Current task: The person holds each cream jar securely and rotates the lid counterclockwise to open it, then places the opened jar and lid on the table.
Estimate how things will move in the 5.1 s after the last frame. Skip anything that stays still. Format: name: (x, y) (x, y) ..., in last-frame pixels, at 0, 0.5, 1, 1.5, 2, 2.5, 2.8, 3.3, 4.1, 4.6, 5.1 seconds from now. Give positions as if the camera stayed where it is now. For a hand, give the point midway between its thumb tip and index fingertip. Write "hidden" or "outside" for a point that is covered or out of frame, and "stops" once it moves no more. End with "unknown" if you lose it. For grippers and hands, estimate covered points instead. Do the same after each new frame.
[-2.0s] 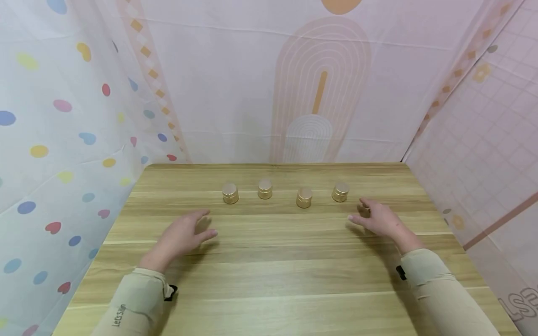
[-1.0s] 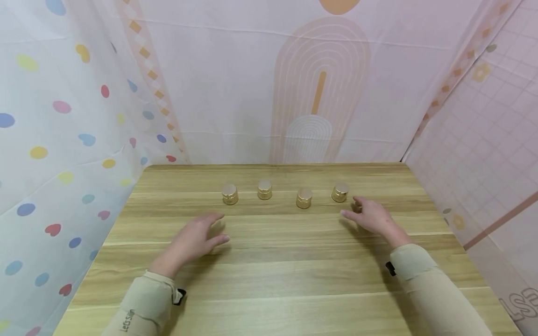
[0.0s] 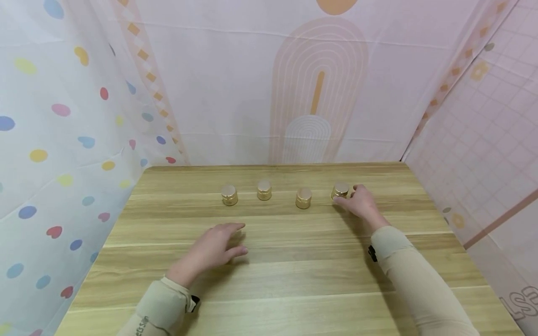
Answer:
gold cream jar: (339, 196) (339, 195) (339, 195) (339, 195) (340, 199) (345, 202) (344, 207) (333, 216) (312, 223) (294, 230) (293, 233)
gold jar lid with white lining: (341, 189) (342, 189) (341, 188) (341, 189) (339, 192) (339, 198) (335, 207) (324, 216) (302, 222) (284, 228) (282, 232)
left hand: (234, 235) (238, 238) (239, 241) (239, 242) (238, 242) (240, 242) (240, 242) (245, 239) (257, 234) (268, 227) (275, 231)
right hand: (332, 192) (329, 193) (326, 194) (325, 195) (326, 199) (327, 206) (324, 209) (311, 220) (291, 230) (275, 237) (272, 240)

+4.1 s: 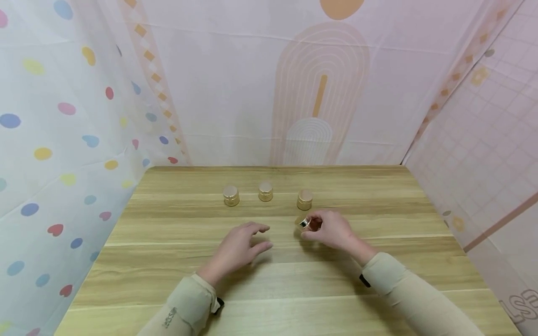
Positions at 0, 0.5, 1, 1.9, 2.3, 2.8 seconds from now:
gold cream jar: (313, 224) (295, 231) (294, 234) (291, 237) (290, 237) (292, 233)
gold jar lid with white lining: (303, 223) (285, 229) (283, 232) stops
left hand: (258, 234) (269, 228) (276, 231) (271, 232) stops
right hand: (292, 231) (276, 238) (273, 240) (273, 245) (271, 243) (270, 235)

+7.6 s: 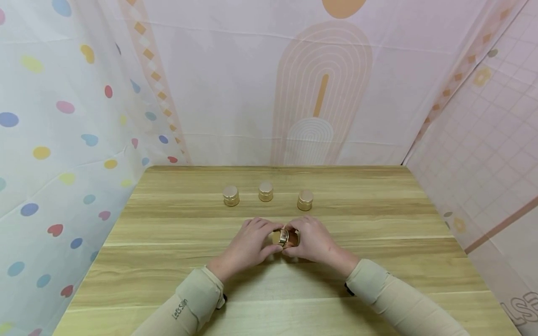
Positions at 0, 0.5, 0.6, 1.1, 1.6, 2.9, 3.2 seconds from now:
gold cream jar: (291, 238) (292, 238) (292, 237) (290, 236) (290, 235) (248, 223) (236, 219)
gold jar lid with white lining: (279, 237) (278, 238) (278, 237) (275, 236) (274, 235) (224, 222) (214, 220)
left hand: (270, 235) (269, 235) (269, 235) (265, 238) (267, 234) (215, 221) (205, 220)
right hand: (272, 241) (274, 240) (274, 239) (277, 238) (277, 237) (233, 227) (224, 222)

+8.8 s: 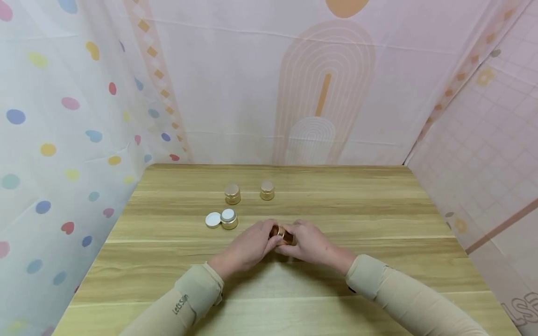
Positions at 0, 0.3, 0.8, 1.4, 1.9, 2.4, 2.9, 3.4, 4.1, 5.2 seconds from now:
gold jar lid with white lining: (278, 231) (281, 236) (281, 237) (281, 239) (280, 238) (280, 239) (279, 238) (279, 241) (278, 240) (260, 237)
left hand: (268, 233) (269, 231) (269, 234) (269, 236) (269, 236) (270, 236) (267, 236) (270, 238) (269, 237) (247, 242)

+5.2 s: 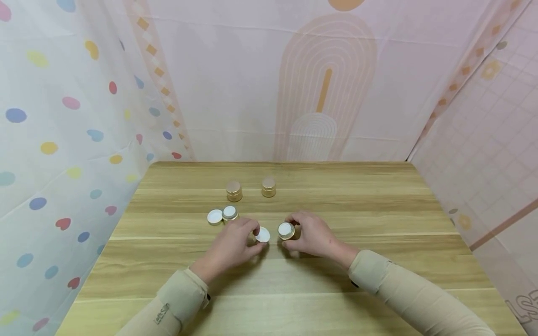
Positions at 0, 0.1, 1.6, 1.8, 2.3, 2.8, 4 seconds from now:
gold cream jar: (287, 231) (286, 231) (233, 234) stops
gold jar lid with white lining: (261, 234) (258, 234) (213, 234) (214, 234) (215, 232) (215, 233) hidden
left hand: (248, 239) (244, 239) (201, 240) (202, 240) (202, 238) (202, 238) (218, 245)
right hand: (272, 234) (272, 234) (221, 239) (221, 239) (218, 239) (218, 237) (229, 192)

